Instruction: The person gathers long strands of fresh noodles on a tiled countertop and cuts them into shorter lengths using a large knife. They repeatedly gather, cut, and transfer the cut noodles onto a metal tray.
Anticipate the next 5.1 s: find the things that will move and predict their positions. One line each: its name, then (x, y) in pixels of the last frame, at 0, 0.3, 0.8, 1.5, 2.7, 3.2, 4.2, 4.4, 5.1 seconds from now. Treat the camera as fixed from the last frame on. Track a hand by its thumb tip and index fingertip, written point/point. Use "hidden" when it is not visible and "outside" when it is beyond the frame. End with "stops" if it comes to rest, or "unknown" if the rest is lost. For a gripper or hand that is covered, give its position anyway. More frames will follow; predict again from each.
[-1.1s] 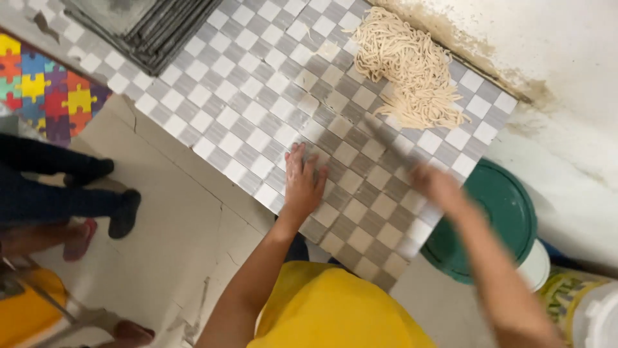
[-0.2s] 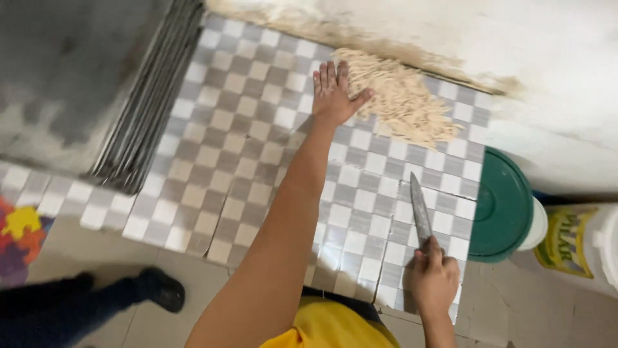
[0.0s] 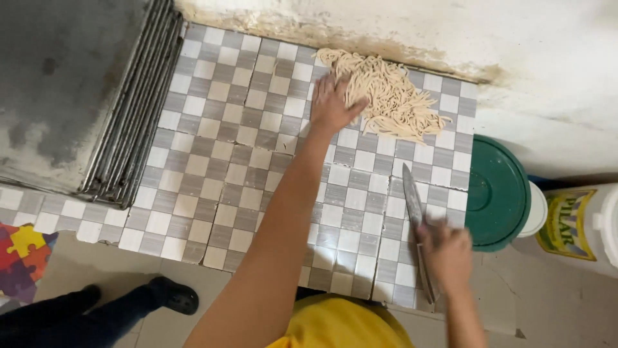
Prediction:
large bunch of fresh noodles: (388, 95) (381, 99) (347, 112) (343, 126) (315, 117) (65, 37) (63, 65) (54, 60) (34, 67)
left hand: (368, 101)/(349, 74) (359, 133)/(341, 99) (354, 127)/(331, 100) (294, 115)/(291, 96) (285, 97)/(295, 104) (15, 83)/outside (12, 93)/(0, 73) (6, 102)/(0, 93) (24, 132)/(13, 100)
right hand: (423, 228)/(433, 215) (439, 102)/(448, 102) (341, 94)/(346, 95) (393, 73)/(395, 63) (321, 90)/(304, 100) outside (63, 67)/(52, 59) (56, 89)/(40, 82) (58, 113)/(76, 118)

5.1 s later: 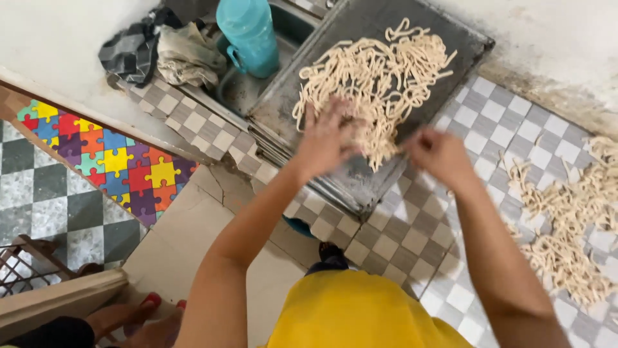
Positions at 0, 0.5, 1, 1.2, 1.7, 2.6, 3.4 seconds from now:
large bunch of fresh noodles: (369, 89) (355, 100) stops
smaller bunch of fresh noodles: (572, 220) (572, 220) (575, 202) (576, 205) (520, 213) (514, 249) (581, 253)
left hand: (364, 151)/(365, 121) (371, 176)/(379, 149) (542, 236)/(535, 187) (565, 285)/(579, 231) (541, 216)/(527, 181) (600, 248)/(601, 238) (590, 287)/(602, 249)
right hand: (405, 147)/(408, 153) (415, 165)/(433, 140) (576, 250)/outside outside (581, 165)/(588, 158) (598, 254)/(605, 240) outside

